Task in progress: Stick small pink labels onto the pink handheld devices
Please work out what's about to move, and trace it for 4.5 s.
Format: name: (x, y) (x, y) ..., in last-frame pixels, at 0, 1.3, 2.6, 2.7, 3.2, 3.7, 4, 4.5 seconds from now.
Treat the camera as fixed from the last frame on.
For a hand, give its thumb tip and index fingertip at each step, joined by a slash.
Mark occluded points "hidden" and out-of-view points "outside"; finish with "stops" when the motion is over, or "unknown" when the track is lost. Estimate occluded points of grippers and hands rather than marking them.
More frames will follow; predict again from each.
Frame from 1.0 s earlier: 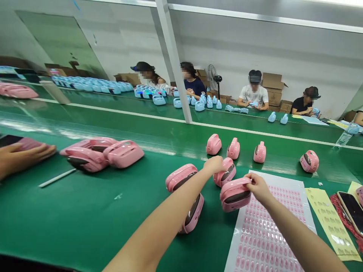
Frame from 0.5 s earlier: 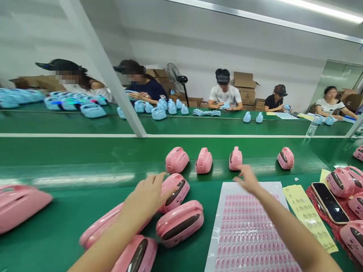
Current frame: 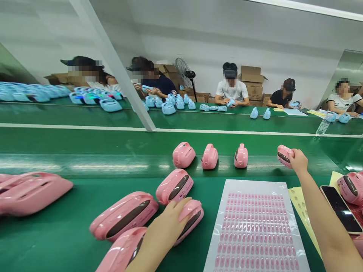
pink handheld device with handle: (286, 156) (208, 184) stops
pink handheld device with handle: (241, 156) (252, 158) (235, 244) (236, 242) (244, 238) (248, 245) (247, 244) (249, 238)
left hand: (185, 203)/(190, 197) (241, 266)/(243, 239) (213, 250)/(222, 221) (213, 242)/(225, 220) (231, 234)/(235, 214) (240, 240)/(238, 219) (240, 239)/(238, 222) (243, 236)/(236, 219)
right hand: (290, 154)/(288, 153) (254, 155)/(255, 157) (307, 189)/(309, 186) (308, 191)/(310, 188) (294, 206)/(295, 211) (255, 253)/(260, 254) (255, 250)/(257, 256) (261, 248)/(258, 248)

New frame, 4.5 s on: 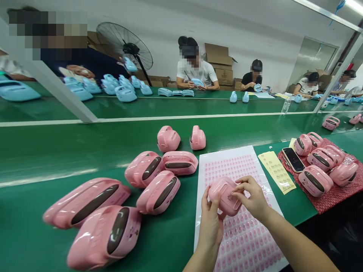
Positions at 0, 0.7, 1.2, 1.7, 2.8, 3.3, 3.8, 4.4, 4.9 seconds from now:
pink handheld device with handle: (225, 196) (224, 189) (223, 187) (213, 198) (217, 192) (216, 185) (216, 185) (216, 208) (233, 234)
left hand: (217, 189)/(212, 183) (218, 186)/(208, 180) (220, 185)/(209, 179) (204, 196)/(203, 184) (208, 186)/(214, 179) (208, 176)/(215, 171) (208, 177)/(216, 170) (207, 201)/(212, 190) outside/(222, 203)
right hand: (233, 194)/(231, 194) (236, 190)/(233, 193) (233, 193)/(232, 198) (268, 172)/(274, 162) (284, 248)/(279, 225) (281, 236)/(274, 222) (281, 238)/(274, 227) (281, 237)/(273, 227) (248, 201)/(240, 205)

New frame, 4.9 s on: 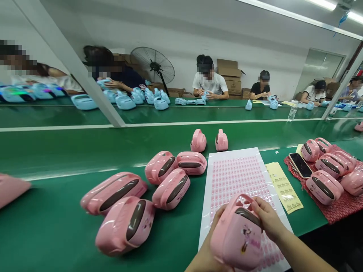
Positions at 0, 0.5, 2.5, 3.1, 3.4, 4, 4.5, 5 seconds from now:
pink handheld device with handle: (238, 233) (275, 152) (277, 147) stops
white sheet of pink labels: (241, 198) (241, 198) (248, 203) (247, 208) (245, 209) (244, 211) (242, 210) (243, 207)
left hand: outside/(228, 203) (229, 171)/(226, 155) (240, 181)/(237, 174) (243, 172)/(249, 161) (244, 173)/(248, 168) (251, 174)/(252, 172) (240, 175)/(243, 168) (226, 169)/(224, 171)
right hand: (253, 202)/(245, 207) (281, 148)/(281, 148) (281, 152)/(269, 153) (270, 164)/(270, 169) (271, 166)/(271, 163) (264, 170)/(264, 172) (262, 169)/(261, 171) (261, 163)/(260, 166)

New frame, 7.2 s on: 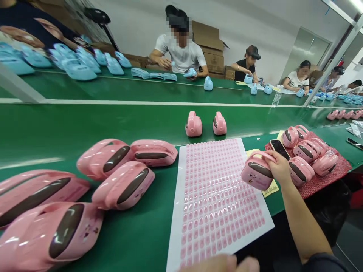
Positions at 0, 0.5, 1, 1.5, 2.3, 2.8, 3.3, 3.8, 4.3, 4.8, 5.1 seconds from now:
pink handheld device with handle: (258, 171) (252, 202) (215, 250) (208, 221) (194, 227) (206, 231) (207, 227) (207, 228) (185, 227) (216, 239) (224, 251)
small pink oval label: hidden hidden hidden hidden (266, 219) (219, 225) (220, 229) (215, 225) (195, 228) hidden hidden
small pink oval label: hidden hidden hidden hidden hidden hidden hidden hidden hidden (255, 228) (236, 243)
right hand: (267, 157)/(263, 154) (261, 181)/(259, 178) (236, 212)/(235, 199) (267, 218)/(259, 212) (267, 221)/(264, 216) (221, 225)/(223, 213) (228, 226)/(218, 232) (239, 211)/(247, 187) (261, 227)/(253, 217) (256, 227)/(255, 202) (239, 242)/(231, 206)

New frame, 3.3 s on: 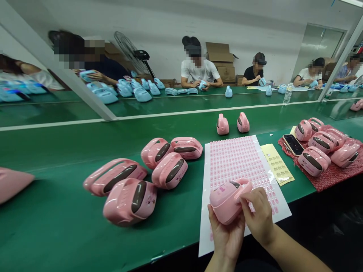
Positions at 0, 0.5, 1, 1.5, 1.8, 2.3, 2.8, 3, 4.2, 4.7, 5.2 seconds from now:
pink handheld device with handle: (229, 201) (228, 203) (211, 203) (236, 210) (243, 219) (241, 218) (241, 218) (240, 218) (211, 132) (212, 128) (212, 128)
pink handheld device with handle: (243, 123) (243, 123) (243, 123) (243, 123) (243, 123) (243, 123) (243, 123) (243, 123) (243, 123) (242, 112) (241, 145)
small pink oval label: (238, 199) (235, 203) (219, 205) hidden hidden hidden hidden hidden hidden hidden hidden
small pink oval label: hidden hidden hidden (269, 205) (252, 210) (250, 211) (249, 209) hidden hidden hidden hidden
left hand: (212, 203)/(231, 184) (212, 202)/(229, 184) (200, 206)/(214, 185) (236, 237)/(225, 190) (244, 244)/(241, 197) (244, 244)/(239, 198) stops
right hand: (244, 197)/(237, 201) (254, 192)/(260, 172) (277, 211)/(269, 200) (270, 203)/(268, 183) (255, 211)/(246, 182) (254, 207)/(239, 183) (249, 216)/(252, 191) (254, 209)/(250, 186) (217, 129)/(220, 120) (246, 116)/(249, 112) (254, 146)/(251, 145)

